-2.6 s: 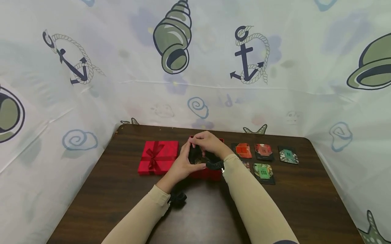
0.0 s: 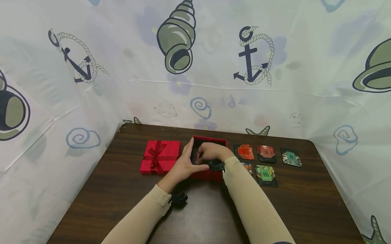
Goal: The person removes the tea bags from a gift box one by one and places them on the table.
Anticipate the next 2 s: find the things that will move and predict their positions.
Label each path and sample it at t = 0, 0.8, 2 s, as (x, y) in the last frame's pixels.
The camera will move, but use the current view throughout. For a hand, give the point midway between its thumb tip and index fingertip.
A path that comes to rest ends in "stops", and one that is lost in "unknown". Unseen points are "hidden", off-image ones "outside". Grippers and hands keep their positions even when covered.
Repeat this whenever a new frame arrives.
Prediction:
black and cream tea bag: hidden (202, 154) (250, 152)
right hand: (193, 162) (192, 144) (245, 146)

